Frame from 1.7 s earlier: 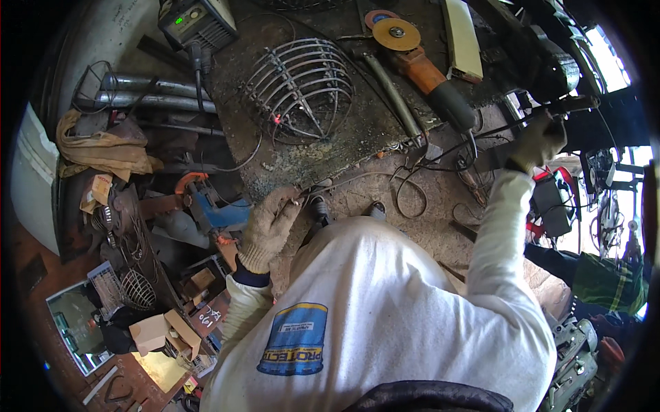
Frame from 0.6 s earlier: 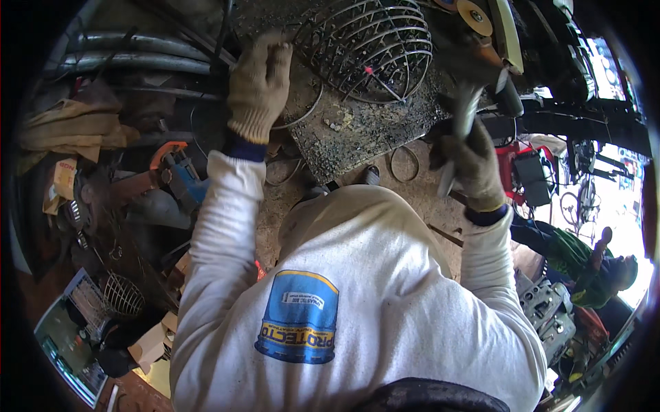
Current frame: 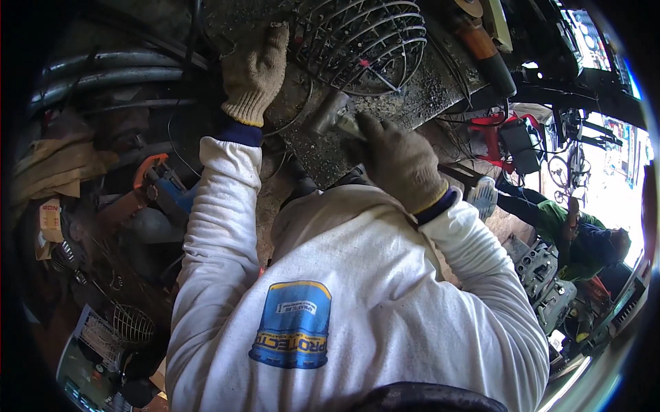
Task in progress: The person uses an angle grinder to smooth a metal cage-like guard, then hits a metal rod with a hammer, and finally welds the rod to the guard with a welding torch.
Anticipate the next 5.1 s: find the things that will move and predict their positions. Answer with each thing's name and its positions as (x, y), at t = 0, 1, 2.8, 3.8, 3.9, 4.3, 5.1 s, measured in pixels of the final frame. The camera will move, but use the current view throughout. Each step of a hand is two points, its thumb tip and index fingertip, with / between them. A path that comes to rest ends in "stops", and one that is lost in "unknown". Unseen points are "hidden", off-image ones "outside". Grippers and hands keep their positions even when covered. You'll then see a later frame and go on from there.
orange and black angle grinder: (478, 42) (478, 42) (521, 71) (486, 164) (483, 161) (482, 152) (399, 139)
hammer with metal handle: (353, 126) (339, 138) (437, 59) stops
left hand: (283, 31)/(280, 23) (281, 31)/(277, 21) (448, 176)/(455, 152) (457, 234)/(438, 180) (457, 229)/(440, 179) (457, 234)/(465, 201) (430, 193)/(448, 176)
right hand: (351, 152)/(358, 125) (342, 155)/(350, 126) (500, 77)/(497, 67) (510, 195)/(484, 147) (509, 189)/(485, 145) (489, 187)/(470, 144) (394, 185)/(410, 138)

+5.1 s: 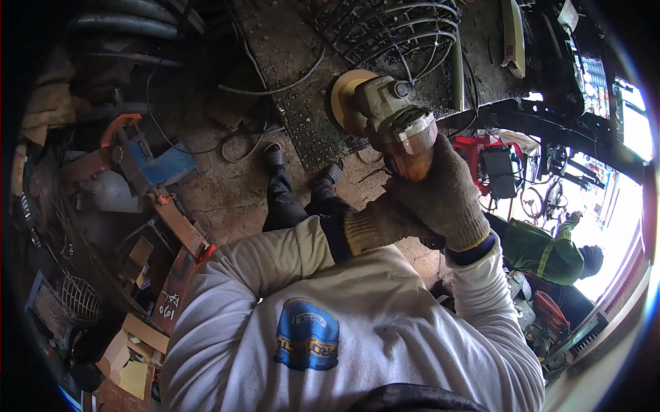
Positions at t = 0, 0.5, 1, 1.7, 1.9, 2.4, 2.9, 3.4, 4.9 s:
left hand: (425, 197)/(441, 183) (417, 185)/(443, 185) (414, 186)/(444, 181) (405, 174)/(434, 185) (391, 162)/(439, 176) (397, 169)/(434, 182) (412, 171)/(440, 185) (408, 171)/(442, 184) (410, 179)/(435, 188)

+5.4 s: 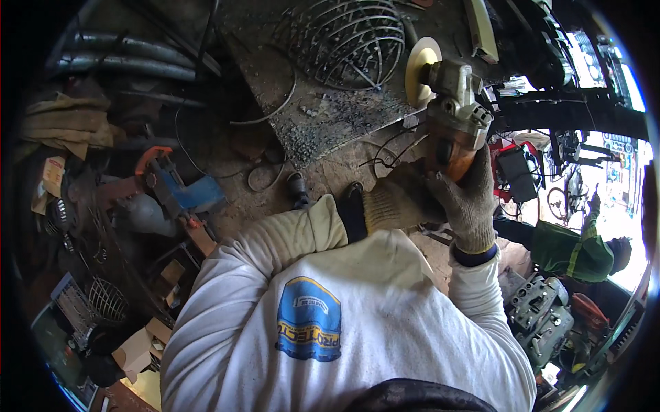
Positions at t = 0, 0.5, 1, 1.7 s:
orange and black angle grinder: (455, 129) (496, 130) (472, 65) (447, 34)
left hand: (447, 212)/(451, 181) (475, 198)/(475, 157) (482, 147)/(467, 120) (360, 203)/(350, 182)
right hand: (426, 172)/(454, 135) (499, 147)/(489, 119) (462, 82)/(466, 78) (442, 51)/(457, 53)

